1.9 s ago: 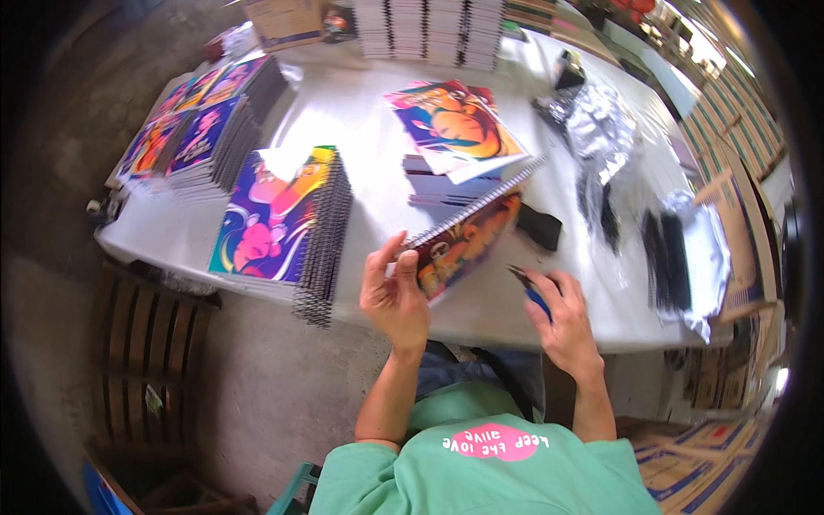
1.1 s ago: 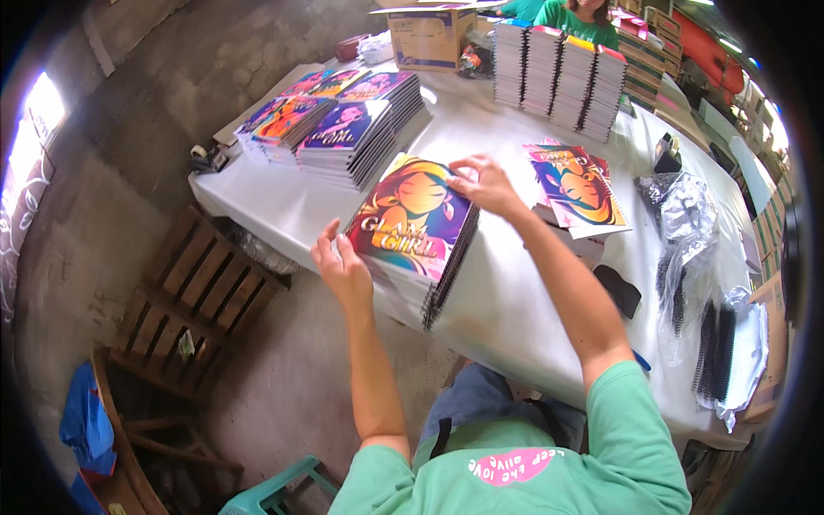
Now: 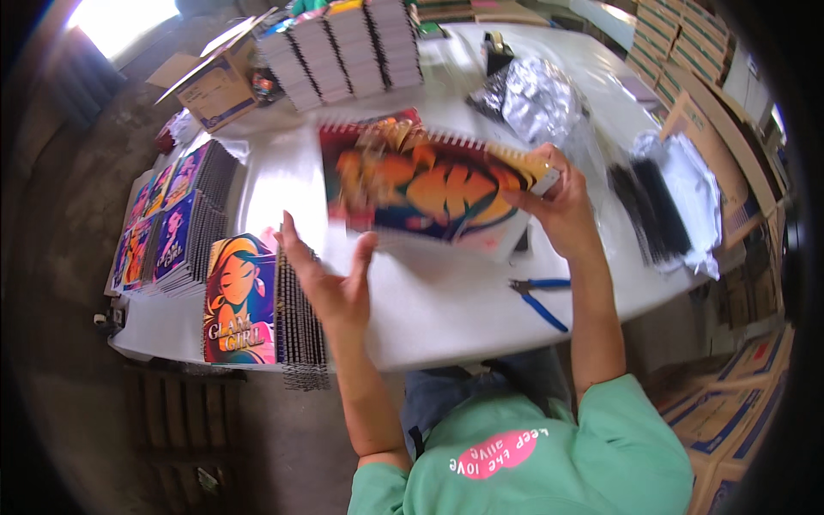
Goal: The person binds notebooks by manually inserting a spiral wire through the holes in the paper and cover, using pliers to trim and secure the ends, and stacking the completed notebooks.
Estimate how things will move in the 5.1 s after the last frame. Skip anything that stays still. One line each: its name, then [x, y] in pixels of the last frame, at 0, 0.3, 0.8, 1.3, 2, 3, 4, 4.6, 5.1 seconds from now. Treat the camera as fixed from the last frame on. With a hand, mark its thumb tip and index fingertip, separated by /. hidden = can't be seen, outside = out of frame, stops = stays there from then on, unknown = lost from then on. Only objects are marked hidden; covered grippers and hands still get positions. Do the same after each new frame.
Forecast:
Glam Girl notebook: [431, 187] [431, 308] [422, 308] [426, 299] [431, 296] [438, 292] [432, 298] [429, 293] [442, 287]
black rubber pad: [521, 239] [521, 239] [521, 239] [521, 239] [521, 239] [521, 239] [594, 250] [562, 255] [522, 252]
black spiral wire coil: hidden hidden hidden [629, 194] [567, 260] [559, 274] [553, 302] [539, 290] [516, 290]
left hand: [365, 241]/[301, 213] [399, 322]/[361, 299] [440, 307]/[410, 301] [472, 300]/[465, 285] [501, 290]/[484, 269] [494, 287]/[472, 264] [512, 306]/[467, 307] [514, 302]/[453, 252] [473, 292]/[417, 280]
right hand: [501, 193]/[513, 172] [490, 302]/[490, 275] [481, 308]/[485, 284] [623, 180]/[623, 171] [542, 267]/[531, 255] [539, 283]/[536, 256] [537, 276]/[532, 275] [514, 271]/[507, 269] [493, 245]/[484, 235]

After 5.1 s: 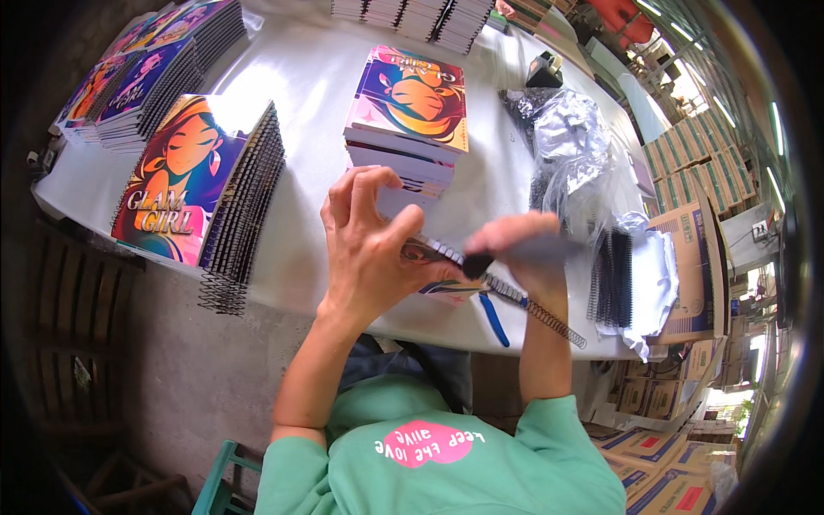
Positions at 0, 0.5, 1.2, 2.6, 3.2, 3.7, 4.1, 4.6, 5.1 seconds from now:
Glam Girl notebook: [412, 251] [425, 258] [435, 264] [416, 237] [411, 228] [389, 229] [223, 163] [196, 139] [201, 185]
blue-handled pliers: [492, 309] [492, 309] [492, 309] [412, 287] [403, 329] [491, 289] [498, 291] [507, 292] [516, 294]
black rubber pad: [521, 254] [497, 260] [400, 193] [489, 244] stops
black spiral wire coil: [505, 288] [491, 283] [449, 253] [423, 216] [416, 215] [376, 183] [195, 99] [259, 199] [262, 217]
left hand: [452, 271]/[404, 231] [448, 277]/[398, 229] [426, 253]/[354, 187] [365, 249]/[348, 240] [365, 268]/[346, 250] [260, 252]/[273, 225] [85, 267]/[82, 219] [90, 239]/[110, 203] [94, 240]/[131, 199]
right hand: [503, 234]/[497, 219] [459, 230]/[448, 224] [421, 211]/[406, 193] [399, 319]/[396, 272] [400, 354]/[387, 300] [477, 301]/[489, 270] [398, 116]/[431, 51] [118, 101]/[109, 92] [268, 69]/[259, 84]

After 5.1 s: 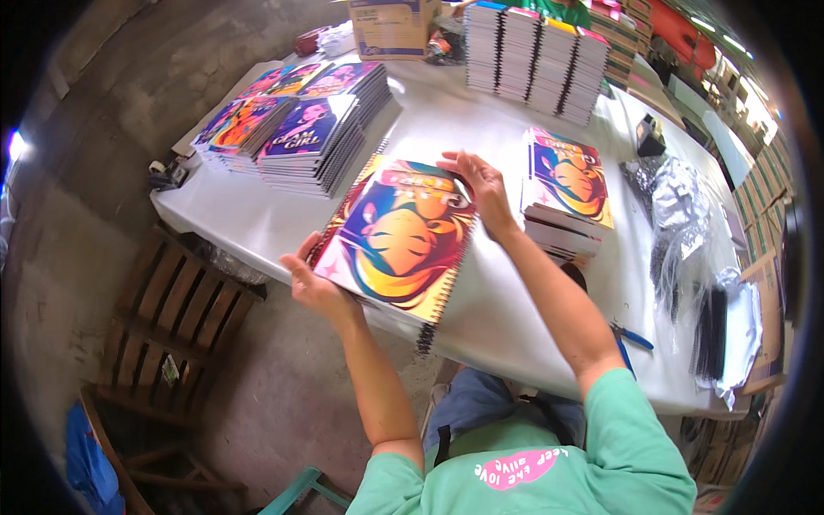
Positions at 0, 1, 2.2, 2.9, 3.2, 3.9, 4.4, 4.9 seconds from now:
Glam Girl notebook: [399, 238] [425, 218] stops
Glam Girl notebook: [569, 178] [569, 178] [584, 309] [579, 325] [574, 316] [572, 314] [572, 315] [575, 324]
black rubber pad: [574, 276] [574, 276] [574, 276] [574, 276] [574, 276] [574, 276] [574, 276] [618, 327]
black spiral wire coil: [452, 273] [447, 237] stops
black spiral wire coil: hidden hidden [732, 292] [742, 288] [659, 340] [642, 350] [644, 356] [637, 361]
left hand: [277, 264]/[316, 236] [551, 226]/[523, 187] [601, 318]/[589, 305] [618, 346]/[597, 322] [618, 336]/[610, 323] [620, 344]/[619, 307] [607, 348]/[604, 319] [604, 349]/[578, 328]
right hand: [461, 147]/[443, 156] [616, 242]/[615, 231] [726, 291]/[727, 283] [736, 288]/[742, 257] [667, 345]/[662, 325] [633, 358]/[634, 329] [624, 321]/[625, 291] [625, 337]/[620, 318]

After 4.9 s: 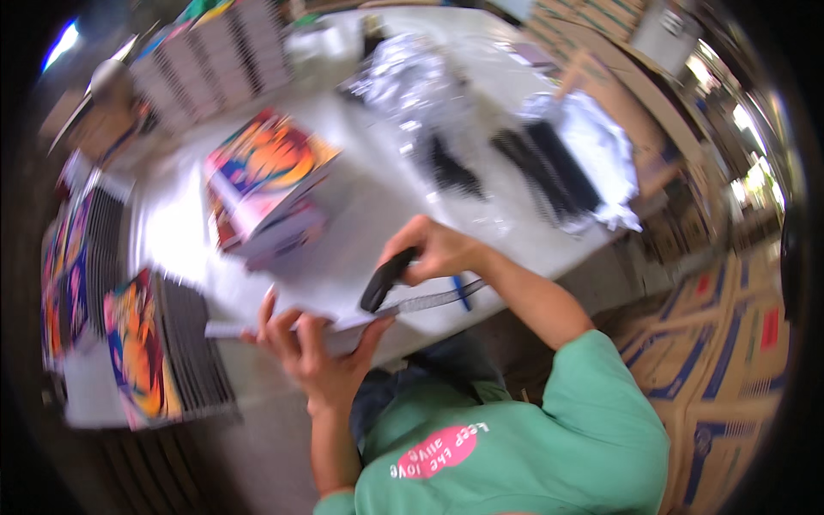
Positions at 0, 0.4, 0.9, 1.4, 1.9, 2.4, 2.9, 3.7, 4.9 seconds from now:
Glam Girl notebook: [306, 335] [290, 335] [281, 336] [296, 323] [324, 316] [328, 315] [300, 290] [300, 286] [156, 342]
blue-handled pliers: [461, 287] [461, 287] [461, 287] [461, 287] [461, 287] [461, 287] [423, 282] [346, 375] [439, 285]
black rubber pad: [388, 279] [368, 264] [329, 324] [292, 276] [301, 297] [311, 253] stops
black spiral wire coil: [435, 300] [412, 317] [420, 313] [347, 308] [347, 304] [336, 298] [298, 271] [297, 271] [196, 339]
left hand: [380, 318]/[325, 327] [356, 323]/[305, 334] [351, 324]/[261, 299] [317, 327]/[250, 319] [311, 313]/[230, 316] [266, 316]/[240, 321] [277, 336]/[249, 327] [275, 341]/[234, 339] [127, 416]/[128, 397]
right hand: [406, 281]/[379, 271] [380, 283]/[356, 277] [344, 285]/[322, 278] [313, 282]/[282, 277] [286, 289]/[251, 293] [356, 259]/[328, 226] [434, 305]/[438, 252] [358, 395]/[336, 357] [144, 274]/[144, 254]

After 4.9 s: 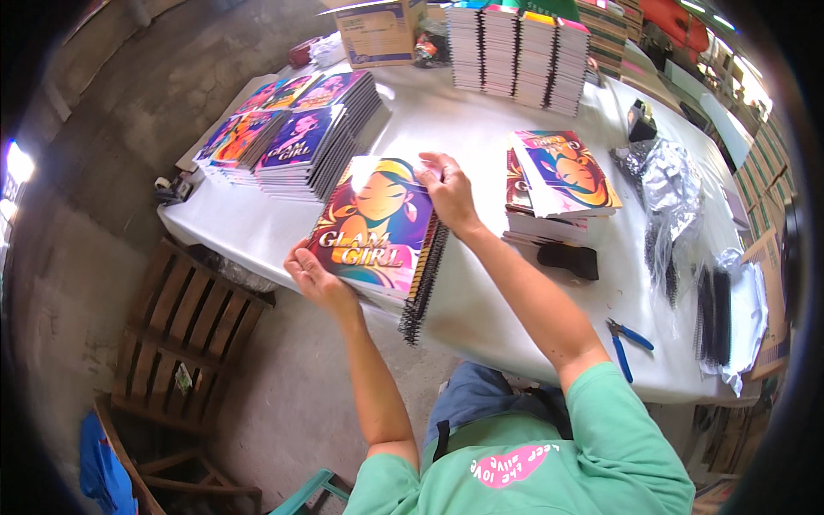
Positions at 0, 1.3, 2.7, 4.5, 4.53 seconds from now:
Glam Girl notebook: [566, 170] [624, 139] [578, 271] [552, 313] [553, 311]
black spiral wire coil: [427, 251] [425, 230] stops
left hand: [295, 255]/[306, 243] [541, 157]/[509, 118] [487, 266]/[494, 219] [607, 333]/[610, 308] [610, 334]/[613, 305]
right hand: [419, 169]/[423, 155] [654, 173]/[663, 175] [644, 282]/[655, 266] [704, 283]/[707, 270] [706, 282]/[708, 269]

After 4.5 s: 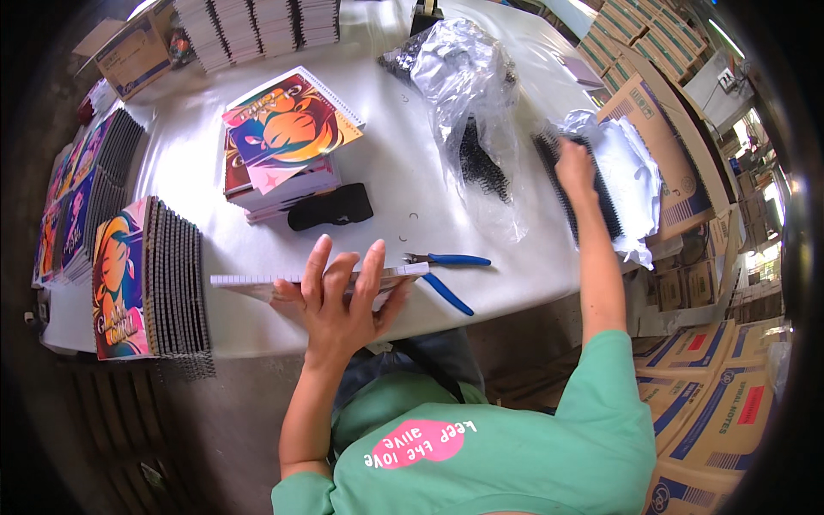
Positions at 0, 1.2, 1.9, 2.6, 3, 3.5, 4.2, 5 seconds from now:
Glam Girl notebook: [319, 283] [319, 279] [305, 303] [301, 297] stops
black rubber pad: [331, 207] [331, 207] [325, 207] [460, 319] [490, 266] [352, 228] stops
black spiral wire coil: [561, 157] [451, 271] [442, 327] [409, 315] [439, 298] [428, 256] [429, 263] [410, 274]
left hand: [402, 281]/[376, 253] [423, 279]/[374, 268] [387, 311]/[337, 301] [389, 302]/[333, 298] [383, 303]/[343, 301] [375, 278]/[360, 266] [382, 279]/[365, 270] [375, 284]/[355, 285]
right hand: [556, 155]/[554, 140] [446, 281]/[433, 266] [357, 215]/[327, 196] [439, 296]/[426, 305] [433, 274]/[427, 269] [412, 262]/[415, 246] [417, 274]/[408, 253] [388, 284]/[395, 276]

